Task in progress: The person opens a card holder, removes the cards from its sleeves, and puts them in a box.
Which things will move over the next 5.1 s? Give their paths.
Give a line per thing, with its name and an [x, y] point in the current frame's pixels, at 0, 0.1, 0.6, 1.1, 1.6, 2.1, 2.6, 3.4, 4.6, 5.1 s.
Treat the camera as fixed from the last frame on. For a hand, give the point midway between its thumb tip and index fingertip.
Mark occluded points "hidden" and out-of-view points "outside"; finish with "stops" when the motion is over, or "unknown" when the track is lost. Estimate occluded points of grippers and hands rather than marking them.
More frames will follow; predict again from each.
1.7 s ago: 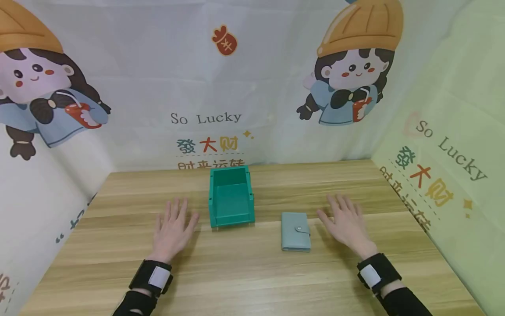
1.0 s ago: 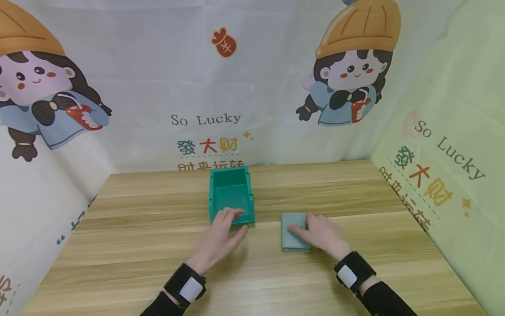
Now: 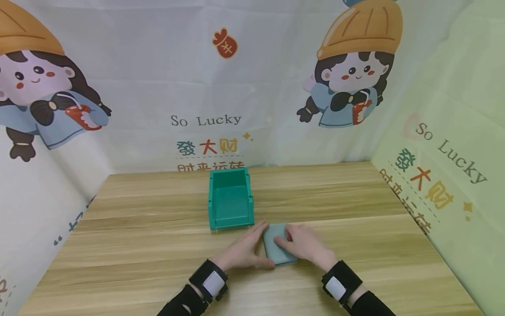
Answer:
light blue card holder: [280, 244] [277, 245] [273, 249] [273, 251] [273, 252] [274, 252] [274, 252] [274, 252] [272, 257] [259, 260]
left hand: [264, 235] [264, 237] [261, 240] [261, 235] [261, 236] [261, 237] [262, 236] [263, 238] [260, 232] [236, 237]
right hand: [275, 235] [272, 236] [267, 240] [267, 242] [264, 244] [266, 241] [273, 239] [284, 235] [279, 242] [266, 240]

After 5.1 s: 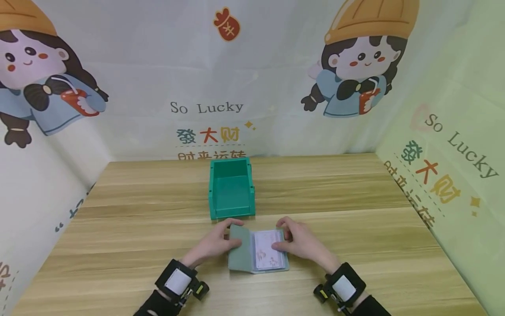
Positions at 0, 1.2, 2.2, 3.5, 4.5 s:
pale pink illustrated card: [267, 249] [267, 249] [264, 250] [249, 251] [232, 195]
left hand: [237, 228] [250, 235] [248, 235] [239, 234] [224, 190]

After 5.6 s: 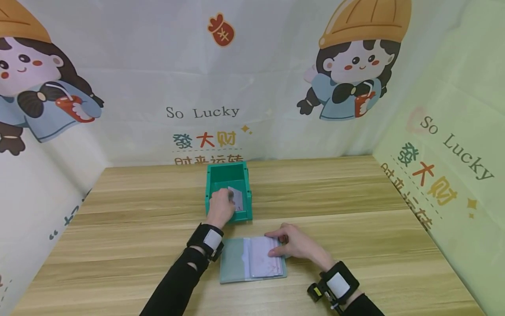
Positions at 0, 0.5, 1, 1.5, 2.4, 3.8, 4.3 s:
left hand: [228, 194] [232, 204] [235, 200] [253, 240] [249, 239] [233, 242] [234, 236]

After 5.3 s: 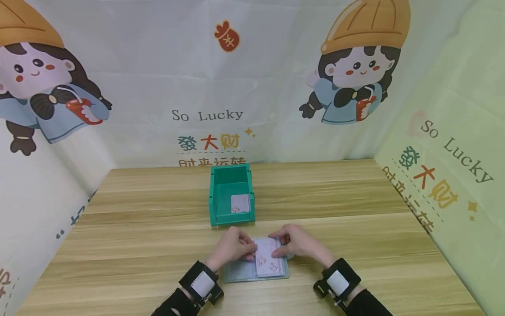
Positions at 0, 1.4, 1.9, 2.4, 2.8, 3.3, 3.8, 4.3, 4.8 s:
pale pink illustrated card: [267, 257] [263, 258] [261, 258] [255, 258] [245, 256] [235, 227] [237, 205] [240, 199] [241, 202]
left hand: [251, 241] [246, 243] [247, 244] [242, 243] [236, 239] [225, 213] [225, 195] [230, 196] [234, 201]

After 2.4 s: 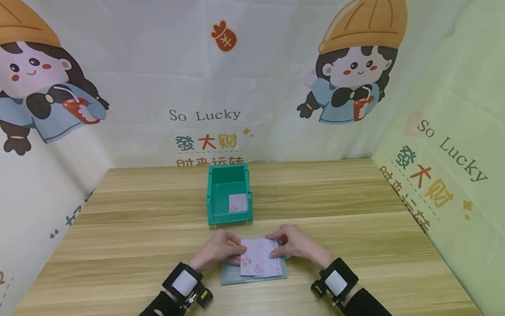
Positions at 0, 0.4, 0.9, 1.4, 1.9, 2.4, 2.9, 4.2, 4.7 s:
pale pink illustrated card: [252, 257] [242, 255] [233, 227] [235, 204] [238, 198] [239, 202] stops
left hand: [240, 242] [234, 239] [223, 213] [223, 195] [228, 195] [232, 201] [238, 207] [247, 231] [248, 243]

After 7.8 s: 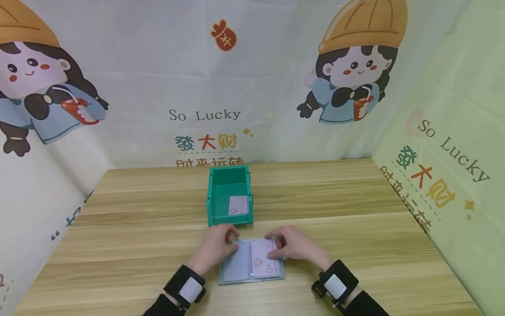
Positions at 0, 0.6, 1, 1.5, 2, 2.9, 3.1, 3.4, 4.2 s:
pale pink illustrated card: [264, 258] [264, 258] [264, 259] [263, 258] [260, 259] [253, 258] [251, 259] [245, 257] [235, 238]
left hand: [234, 236] [247, 238] [248, 239] [247, 239] [245, 239] [244, 237] [242, 237] [236, 235] [227, 221]

